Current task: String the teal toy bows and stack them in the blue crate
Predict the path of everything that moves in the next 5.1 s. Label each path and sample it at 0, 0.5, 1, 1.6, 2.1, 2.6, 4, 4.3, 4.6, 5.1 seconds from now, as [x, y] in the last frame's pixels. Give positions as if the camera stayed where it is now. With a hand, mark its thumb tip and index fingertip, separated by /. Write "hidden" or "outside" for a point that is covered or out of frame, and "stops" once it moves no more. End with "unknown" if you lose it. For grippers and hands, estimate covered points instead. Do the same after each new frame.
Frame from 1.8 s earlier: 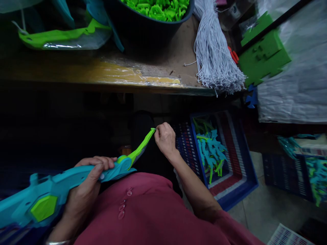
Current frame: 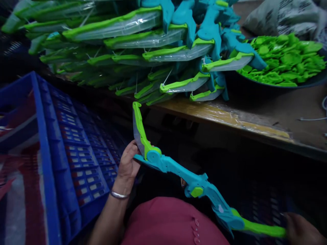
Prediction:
teal and green toy bow: [197, 187] [215, 208] [202, 199] [202, 199] [202, 197] [199, 197] [195, 197] [199, 196] [193, 199] [187, 205]
white string: [274, 210] [279, 225] [217, 185] [220, 186] [225, 187] [130, 182] [126, 177] [189, 174] [193, 175] [199, 186]
left hand: [137, 144]/[142, 140] [168, 154]/[165, 149] [161, 168]/[159, 165] [161, 165]/[161, 170] [158, 170]/[156, 169] [157, 167]/[156, 156] [158, 165]/[153, 157] [162, 183]/[155, 168] [135, 171]/[138, 154] [145, 166]/[147, 165]

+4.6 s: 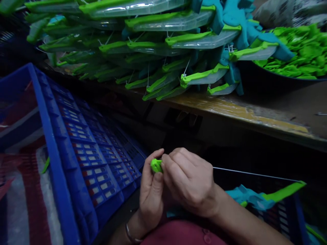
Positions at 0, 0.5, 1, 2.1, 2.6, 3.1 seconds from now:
teal and green toy bow: [230, 198] [225, 204] [229, 205] [233, 206] [232, 209] [230, 209]
white string: [232, 171] [243, 184] [239, 182] [244, 187] [243, 188] [239, 186]
left hand: [159, 169]/[157, 151] [168, 164]/[169, 162] [171, 162]/[172, 164] [175, 160]/[175, 168] [173, 163]/[175, 170] [174, 159]/[175, 167]
right hand: [164, 168]/[161, 168] [187, 146]/[181, 151] [173, 162]/[172, 163] [182, 166]/[178, 168] [178, 164]/[178, 168] [181, 165]/[177, 166]

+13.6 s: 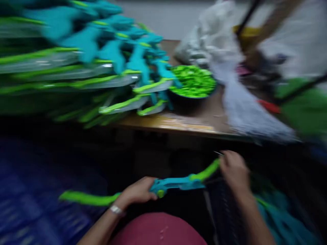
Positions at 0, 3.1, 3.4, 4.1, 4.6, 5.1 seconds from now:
teal and green toy bow: [161, 187] [135, 211] [153, 206] [162, 215] [160, 207] [154, 207]
white string: hidden [74, 211] [143, 196] [160, 187] [155, 187] [153, 184]
left hand: [157, 200]/[162, 191] [105, 190]/[107, 188] [112, 197]/[108, 183] [118, 194]/[109, 176] [113, 177]/[116, 178] [110, 177]/[113, 182]

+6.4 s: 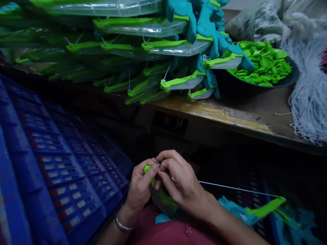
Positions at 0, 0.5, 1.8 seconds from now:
white string: [216, 184] [213, 182] [210, 180]
left hand: [158, 165]/[158, 176] [159, 162]/[159, 169] [156, 160]/[156, 173]

